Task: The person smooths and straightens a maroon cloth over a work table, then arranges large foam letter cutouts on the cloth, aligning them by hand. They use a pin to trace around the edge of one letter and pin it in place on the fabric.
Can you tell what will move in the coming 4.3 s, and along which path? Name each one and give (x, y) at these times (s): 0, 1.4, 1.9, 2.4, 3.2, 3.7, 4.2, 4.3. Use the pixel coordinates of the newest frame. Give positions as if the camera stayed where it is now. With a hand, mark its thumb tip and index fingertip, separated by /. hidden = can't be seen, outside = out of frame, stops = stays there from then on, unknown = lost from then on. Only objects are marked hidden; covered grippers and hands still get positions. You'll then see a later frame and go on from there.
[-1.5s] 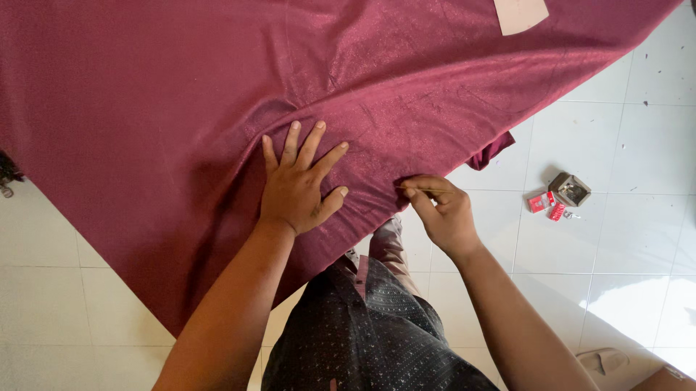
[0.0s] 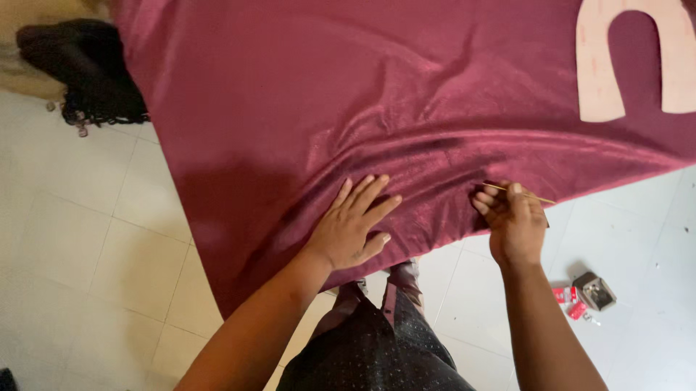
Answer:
maroon cloth: (370, 125) (368, 88) (365, 91) (358, 95) (358, 71) stops
thin gold marking pin: (518, 192) (532, 246) (587, 200) (615, 178) (685, 194) (682, 95) (646, 87) (639, 86)
pale pink U-shaped cutout marked 39: (631, 5) (631, 5) (631, 5) (631, 5) (631, 5) outside outside outside
left hand: (390, 236)/(398, 196) (253, 189)/(228, 162) (224, 282)/(229, 288) (287, 266)/(297, 266) (326, 243)/(294, 233) (360, 222)/(320, 212) (435, 252)/(400, 240) (424, 248)/(389, 236)
right hand: (517, 187)/(503, 186) (527, 242)/(520, 239) (588, 183)/(566, 188) (585, 166)/(583, 180) (662, 186)/(650, 184) (644, 105)/(679, 84) (620, 103)/(652, 85) (615, 103)/(652, 83)

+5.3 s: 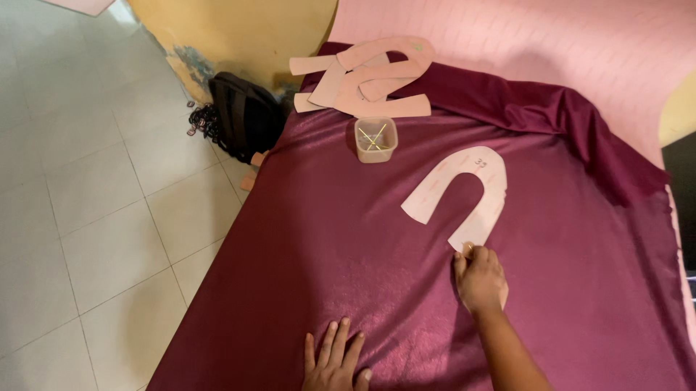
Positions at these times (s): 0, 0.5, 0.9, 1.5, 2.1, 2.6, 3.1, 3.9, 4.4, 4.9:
thin gold marking pin: (471, 250) (476, 263) (475, 265) (471, 267) (471, 343) outside outside outside outside outside
pale pink U-shaped cutout marked 39: (476, 166) (475, 166) (475, 163) (480, 159) (520, 284) stops
pale pink U-shaped cutout marked 38: (329, 83) (329, 83) (329, 83) (358, 58) (454, 205) (422, 289) (423, 260) (672, 313) outside outside
pale pink U-shaped cutout marked 37: (310, 65) (310, 65) (310, 65) (328, 68) (406, 202) (366, 302) (447, 356) (459, 371) (467, 385) (467, 385)
peach-orange U-shaped cutout: (350, 93) (350, 93) (350, 93) (382, 68) (455, 254) (412, 351) outside (505, 348) (504, 328) (376, 289)
pink U-shaped cutout with green mark: (411, 52) (411, 52) (411, 52) (430, 59) (420, 120) (420, 120) (420, 120) (420, 120) hidden hidden
left hand: (370, 364)/(360, 329) (307, 146)/(293, 137) (310, 87)/(289, 91) (356, 63)/(354, 62) (415, 266)/(403, 243) (353, 382)/(351, 367) (351, 389)/(325, 348) (443, 383)/(448, 382) outside outside
right hand: (458, 253)/(474, 255) (463, 267)/(484, 266) (462, 270)/(481, 271) (460, 272)/(477, 274) (454, 313)/(453, 307) outside outside outside outside outside

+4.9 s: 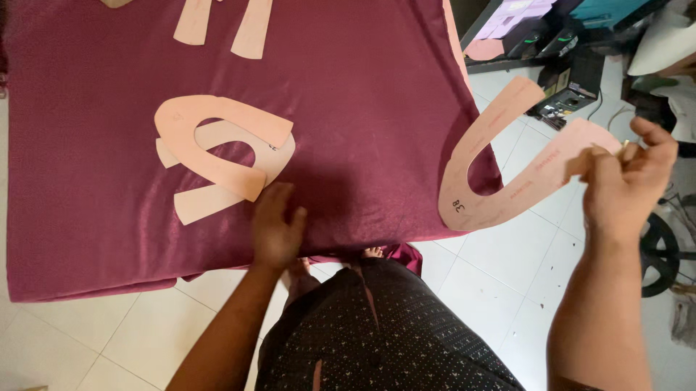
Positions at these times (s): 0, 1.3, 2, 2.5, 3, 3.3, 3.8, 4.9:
thin gold marking pin: (624, 147) (420, 203) (430, 206) (422, 202) (421, 201) (419, 205) (445, 205) (416, 228)
pale pink U-shaped cutout marked 38: (468, 206) (377, 218) (382, 224) (375, 222) (375, 221) (371, 221) (369, 222) (375, 224)
left hand: (302, 210)/(288, 185) (336, 239)/(336, 207) (333, 235)/(330, 200) (335, 233)/(329, 196) (348, 236)/(330, 194) (348, 236)/(333, 194) (347, 238)/(332, 195) (351, 239)/(341, 199)
right hand: (604, 160)/(633, 136) (404, 204)/(410, 199) (411, 205)/(409, 212) (403, 203)/(410, 200) (403, 203)/(408, 203) (400, 205)/(405, 203) (432, 199)/(429, 194) (407, 230)/(414, 218)

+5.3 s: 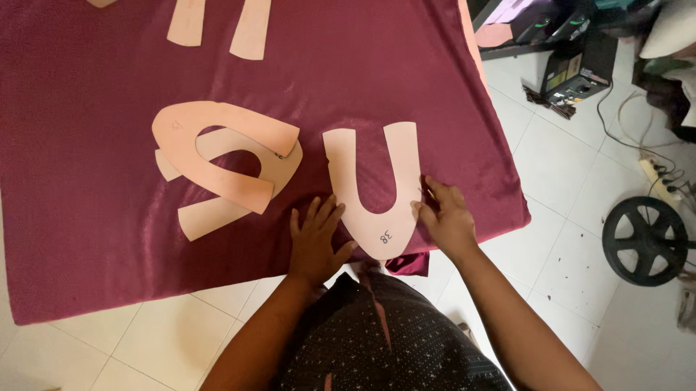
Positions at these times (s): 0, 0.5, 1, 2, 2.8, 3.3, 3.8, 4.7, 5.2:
maroon cloth: (250, 130) (250, 130) (250, 130) (250, 130) (278, 151) (274, 153) (275, 145) (285, 154) (287, 158)
thin gold marking pin: (423, 204) (427, 170) (429, 136) (430, 126) (481, 241) (490, 246) (469, 250) (497, 264) (496, 267)
left hand: (355, 246)/(342, 206) (351, 217)/(340, 180) (354, 219)/(344, 186) (354, 217)/(342, 180) (325, 275)/(327, 256) (325, 274)/(323, 265) (325, 268)/(322, 263) (335, 270)/(338, 262) (387, 268)/(396, 224)
right hand: (417, 206)/(429, 180) (417, 181)/(425, 165) (411, 148)/(421, 134) (416, 132)/(423, 125) (466, 236)/(460, 251) (466, 240)/(469, 253) (447, 247)/(456, 234) (475, 265)/(479, 261) (474, 269)/(477, 266)

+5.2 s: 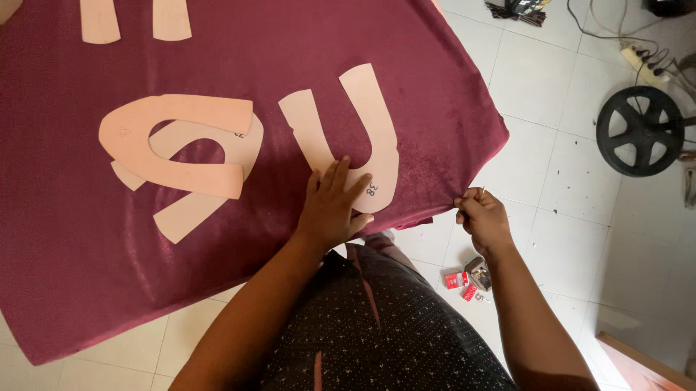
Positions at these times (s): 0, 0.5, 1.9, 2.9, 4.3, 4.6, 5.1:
maroon cloth: (239, 136) (238, 136) (217, 130) stops
thin gold marking pin: (481, 192) (477, 198) (469, 200) hidden (414, 118) (402, 107) (404, 109)
pale pink U-shaped cutout marked 38: (364, 182) (360, 184) (358, 192) (372, 193) (387, 210) (384, 214) (379, 218)
left hand: (370, 220)/(368, 174) (373, 226)/(368, 178) (364, 226)/(365, 188) (380, 228)/(380, 190) (341, 198)/(327, 160) (339, 205)/(326, 168) (340, 211)/(324, 176)
right hand: (459, 200)/(461, 197) (459, 207)/(460, 202) (451, 208)/(453, 206) (432, 189)/(432, 187) (398, 130)/(411, 117) (383, 120)/(387, 91) (381, 127)/(384, 95)

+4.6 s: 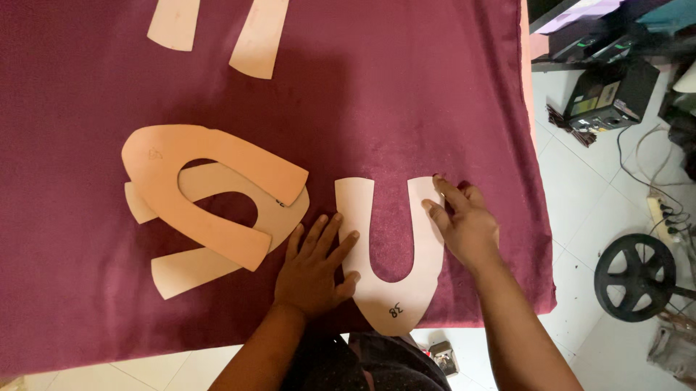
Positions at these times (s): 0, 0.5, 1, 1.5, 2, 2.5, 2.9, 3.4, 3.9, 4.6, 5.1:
thin gold marking pin: (448, 203) (451, 209) (457, 206) (473, 243) (485, 225) (479, 210) (476, 210) (489, 247) hidden hidden (506, 300)
pale pink U-shaped cutout marked 38: (394, 302) (390, 309) (389, 312) (409, 329) (415, 315) (414, 302) (412, 301) (403, 293) (395, 283) (395, 263) (447, 265)
pale pink U-shaped cutout marked 37: (280, 217) (280, 217) (280, 217) (280, 217) (280, 217) (280, 217) (280, 217) (280, 217) (280, 217) (267, 203) (269, 189)
peach-orange U-shaped cutout: (160, 164) (160, 164) (160, 164) (160, 164) (160, 164) (160, 164) (160, 164) (160, 164) (160, 164) (142, 152) (140, 143)
left hand: (353, 275)/(354, 234) (352, 284)/(349, 242) (353, 285)/(348, 242) (356, 285)/(343, 237) (356, 266)/(352, 225) (358, 264)/(354, 223) (357, 264)/(353, 222) (356, 260)/(352, 218) (359, 265)/(355, 220) (248, 195)/(194, 173) (202, 172)/(127, 149)
right hand: (426, 208)/(440, 180) (422, 216)/(436, 186) (429, 218)/(447, 192) (456, 245)/(471, 210) (459, 223)/(469, 205) (453, 207)/(464, 190) (450, 206)/(463, 189) (464, 242)/(467, 246) (406, 308)/(413, 295) (419, 298)/(405, 295) (479, 295)/(483, 291)

